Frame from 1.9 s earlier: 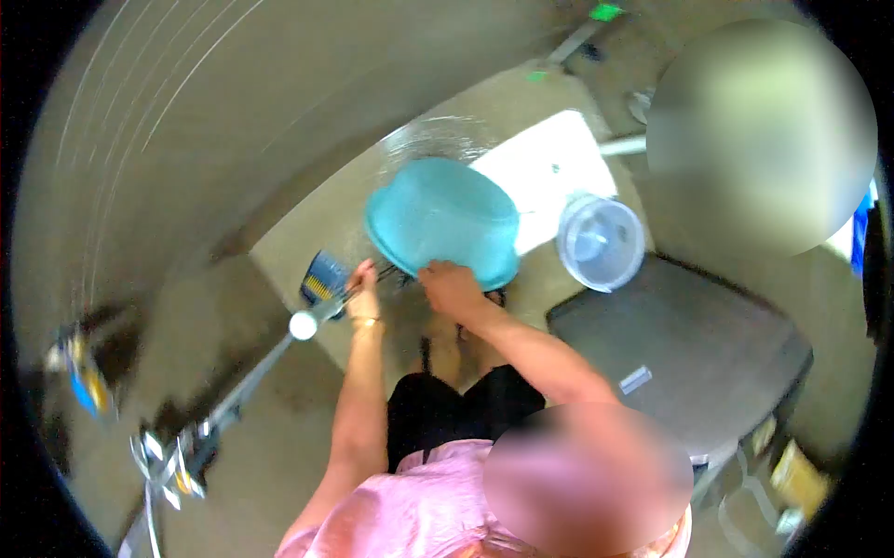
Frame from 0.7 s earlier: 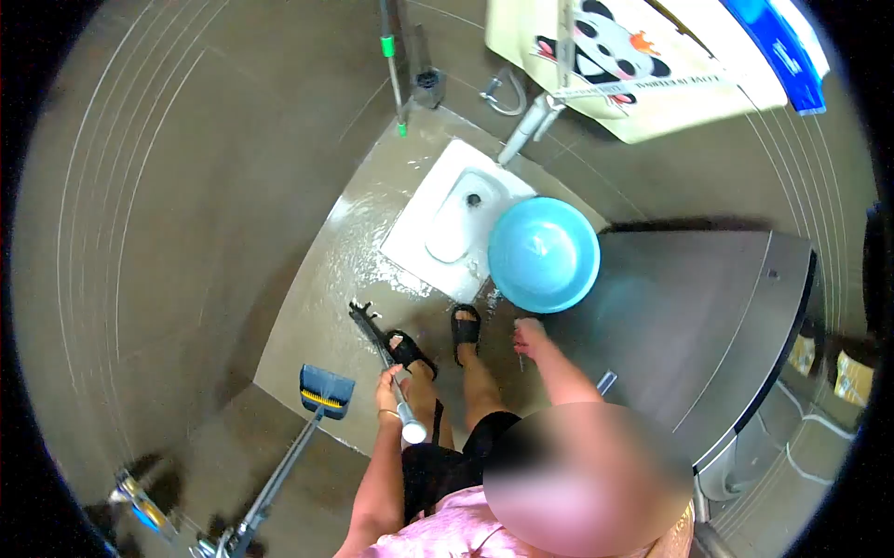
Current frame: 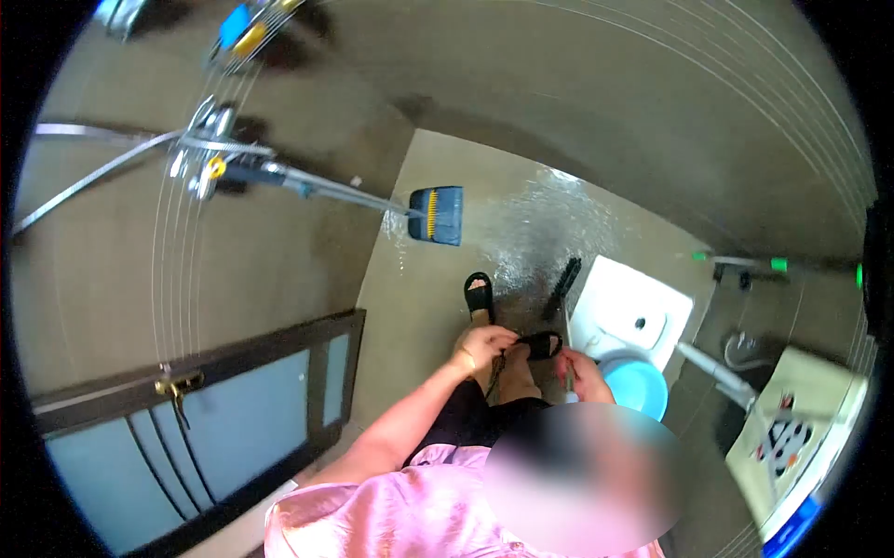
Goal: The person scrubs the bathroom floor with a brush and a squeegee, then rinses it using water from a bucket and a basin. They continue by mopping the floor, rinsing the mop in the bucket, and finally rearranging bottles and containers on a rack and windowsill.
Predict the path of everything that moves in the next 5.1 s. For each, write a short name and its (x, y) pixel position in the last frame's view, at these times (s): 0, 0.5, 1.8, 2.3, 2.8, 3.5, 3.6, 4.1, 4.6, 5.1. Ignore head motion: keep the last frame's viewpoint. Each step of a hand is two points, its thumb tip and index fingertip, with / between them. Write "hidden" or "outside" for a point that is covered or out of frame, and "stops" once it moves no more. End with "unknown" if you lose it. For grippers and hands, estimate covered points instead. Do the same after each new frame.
long-handled floor brush: (567, 333) (490, 281) (339, 169) (344, 171) (369, 203) (480, 225) (447, 215) (454, 167) (503, 244) (403, 190)
long-handled dustpan with yellow comb: (434, 216) (434, 216) (434, 216) (434, 216) (434, 216) (434, 216) (434, 216) (434, 216) (434, 216) (379, 235)
left hand: (502, 341)/(512, 331) (309, 214)/(322, 214) (318, 297)/(321, 287) (304, 178)/(315, 185) (326, 153)/(335, 164) (310, 171)/(319, 170) (317, 172)/(322, 170) (309, 163)/(319, 161) (313, 234)/(323, 233) (288, 275)/(309, 276)
right hand: (566, 347)/(564, 354) (496, 313)/(500, 314) (318, 167)/(319, 170) (362, 186)/(358, 190) (372, 203)/(373, 207) (473, 236)/(475, 237) (448, 223)/(449, 226) (463, 173)/(466, 178) (496, 265)/(506, 252) (419, 193)/(415, 200)

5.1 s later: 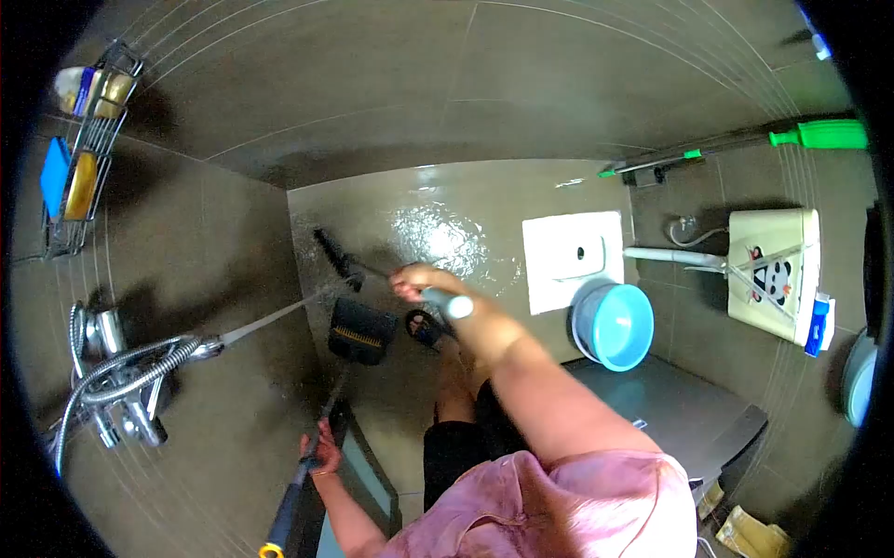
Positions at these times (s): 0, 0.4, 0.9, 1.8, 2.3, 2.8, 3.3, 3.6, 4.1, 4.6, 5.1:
long-handled floor brush: (388, 278) (553, 217) (511, 259) (534, 253) (604, 252) (429, 289) (341, 332) (319, 383) (347, 317) (384, 473) (415, 524)
long-handled dustpan with yellow comb: (362, 332) (361, 332) (364, 328) (415, 290) (395, 280) (368, 365) (417, 371) (432, 375) (460, 377) (473, 379) (483, 369)
left hand: (304, 435)/(323, 420) (319, 431)/(329, 419) (328, 414)/(334, 403) (455, 401)/(452, 388) (436, 434)/(424, 415) (401, 466)/(401, 460) (461, 470)/(455, 460) (489, 461)/(482, 457) (520, 444)/(518, 446) (540, 443)/(539, 441) (531, 449)/(536, 453)
right hand: (407, 271)/(411, 282) (545, 233)/(545, 234) (526, 263)/(529, 268) (561, 263)/(555, 266) (613, 264)/(615, 266) (454, 284)/(455, 284) (359, 334)/(350, 326) (314, 369)/(319, 364) (350, 314)/(352, 314) (384, 469)/(381, 462) (407, 522)/(399, 522)

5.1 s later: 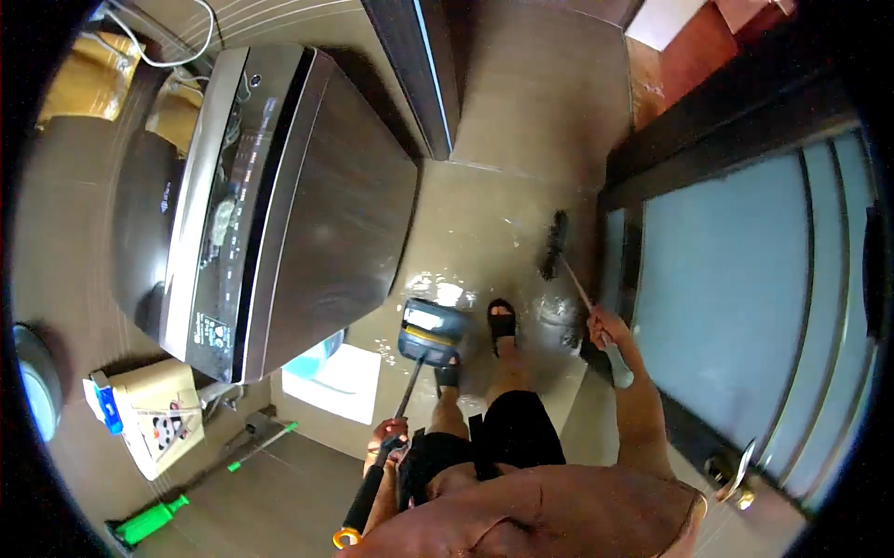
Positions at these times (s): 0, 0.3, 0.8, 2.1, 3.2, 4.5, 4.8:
long-handled floor brush: (584, 296) (546, 247) (425, 260) (326, 361) (382, 419) (459, 468) (423, 460)
long-handled dustpan with yellow comb: (432, 332) (422, 335) (419, 340) (423, 369) (482, 333) (480, 322) (480, 322)
chrome faucet lever: hidden hidden hidden (545, 486) (545, 486) (524, 503) (524, 502)
left hand: (395, 420)/(392, 423) (401, 424)/(399, 425) (412, 437)/(412, 433) (439, 425)/(439, 423) (515, 347)/(508, 351) (513, 499)/(509, 497) (507, 508)/(499, 505)
right hand: (589, 311)/(595, 322) (543, 258)/(546, 262) (437, 281)/(433, 262) (331, 359)/(330, 356) (330, 391)/(347, 405) (458, 467)/(456, 464) (397, 460)/(398, 454)

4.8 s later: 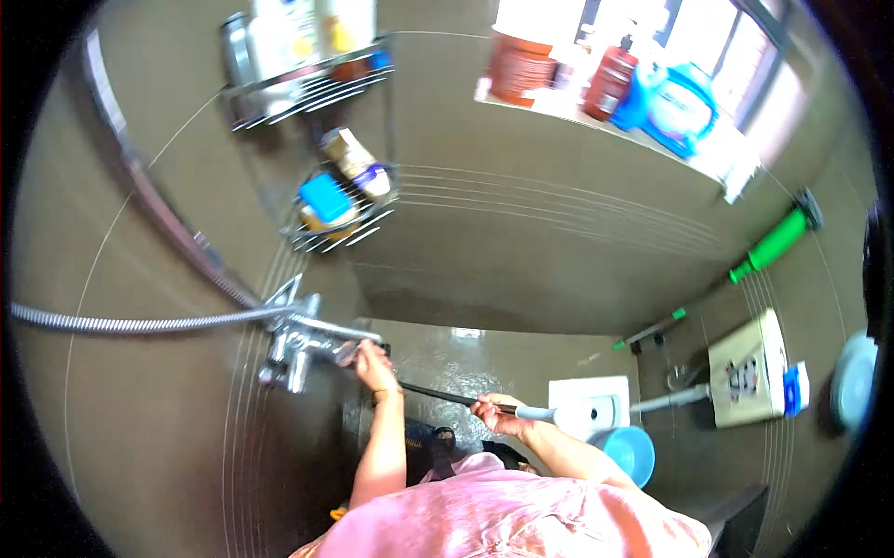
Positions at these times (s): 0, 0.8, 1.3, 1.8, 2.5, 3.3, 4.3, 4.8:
long-handled floor brush: (457, 399) (587, 507) (641, 543) (564, 532) (603, 530) (580, 450) (603, 515) outside
long-handled dustpan with yellow comb: (416, 434) (416, 434) (416, 434) (416, 434) (416, 434) (416, 434) (407, 445) (482, 422)
left hand: (364, 342)/(373, 346) (591, 433)/(594, 445) (691, 491)/(682, 504) (567, 469)/(560, 479) (576, 471)/(581, 485) (538, 453)/(538, 457) (442, 460)/(426, 454) (676, 447)/(656, 446)
right hand: (484, 398)/(482, 403) outside outside outside outside outside/(614, 542) (604, 507)/(607, 511) outside

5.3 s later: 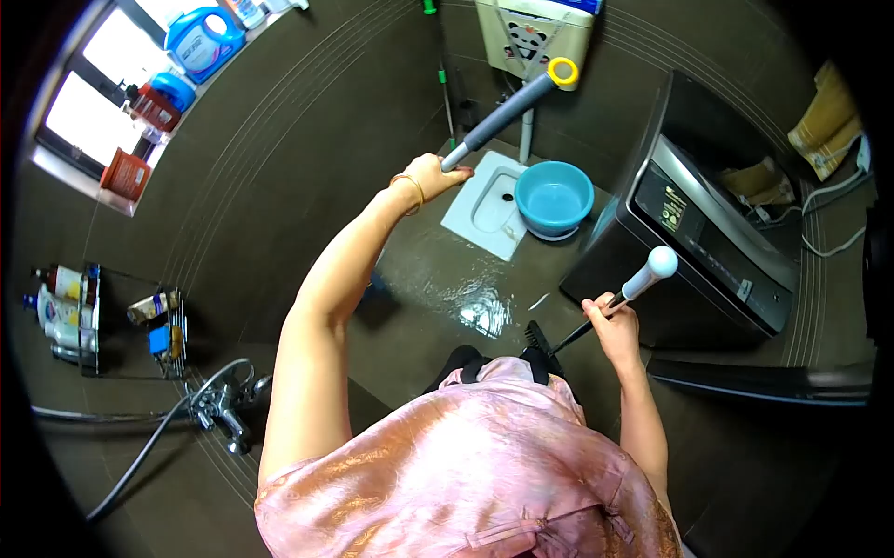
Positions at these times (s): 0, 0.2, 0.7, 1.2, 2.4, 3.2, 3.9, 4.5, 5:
long-handled floor brush: (599, 315) (561, 297) (405, 206) (396, 180) (735, 492) (776, 531) (786, 487) hidden hidden
long-handled dustpan with yellow comb: (374, 299) (368, 300) (454, 313) (480, 295) (537, 338) (648, 452) (696, 429) (697, 419) (697, 419)
left hand: (469, 178)/(449, 182) (431, 198)/(422, 203) (401, 268)/(394, 267) (447, 259)/(438, 231) (601, 411)/(614, 397) (635, 367)/(632, 359) (613, 382)/(621, 386) (537, 494)/(546, 492) (504, 455)/(516, 453)
right hand: (590, 305)/(601, 316) (574, 283)/(583, 295) (405, 205)/(423, 210) (389, 191)/(406, 198) (653, 435)/(674, 406) (726, 497)/(728, 499) (772, 477)/(769, 479) (752, 430)/(749, 430) (662, 404)/(657, 401)

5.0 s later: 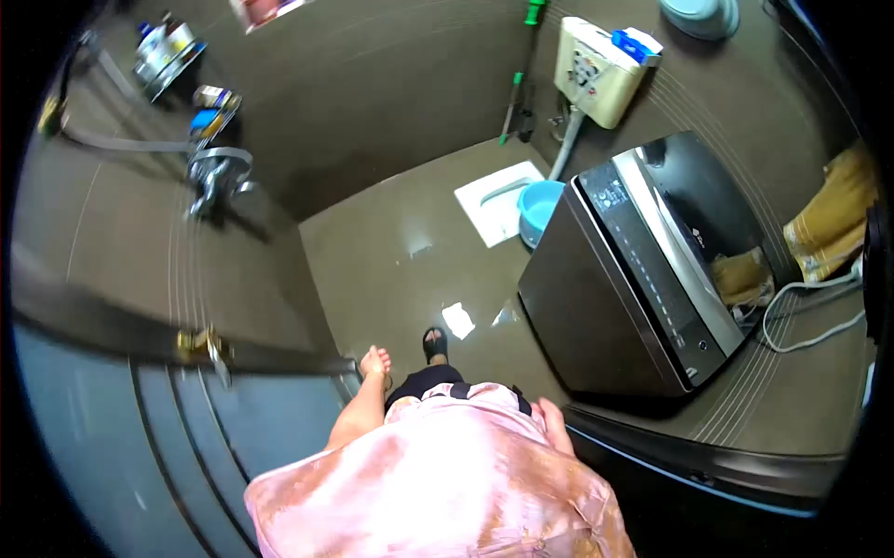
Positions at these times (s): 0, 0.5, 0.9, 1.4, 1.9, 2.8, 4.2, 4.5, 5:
blue plastic basin: (539, 208) (539, 208) (539, 208) (539, 208) (555, 210) (536, 209) (525, 234) stops
translucent plastic bucket: (531, 241) (531, 241) (533, 231) (535, 220) (537, 209) (434, 190) (364, 179) (344, 177) (296, 200)
chrome faucet lever: (236, 178) (236, 178) (236, 178) (236, 178) (236, 178) (236, 178) (236, 178) (235, 183) (246, 195)
left hand: (371, 344)/(382, 351) (333, 279)/(339, 288) (357, 243)/(365, 248) (474, 179)/(470, 186) (521, 209)/(520, 213) (430, 192)/(428, 195) (266, 168)/(258, 174) (247, 161)/(238, 160) (285, 215)/(300, 237)
right hand: (539, 403)/(537, 399) (488, 267)/(486, 267) (521, 209)/(518, 218) (544, 210)/(544, 227) (540, 215)/(541, 225) (538, 202)/(536, 209) (392, 169)/(395, 170) (368, 168)/(374, 169) (318, 183)/(324, 184)

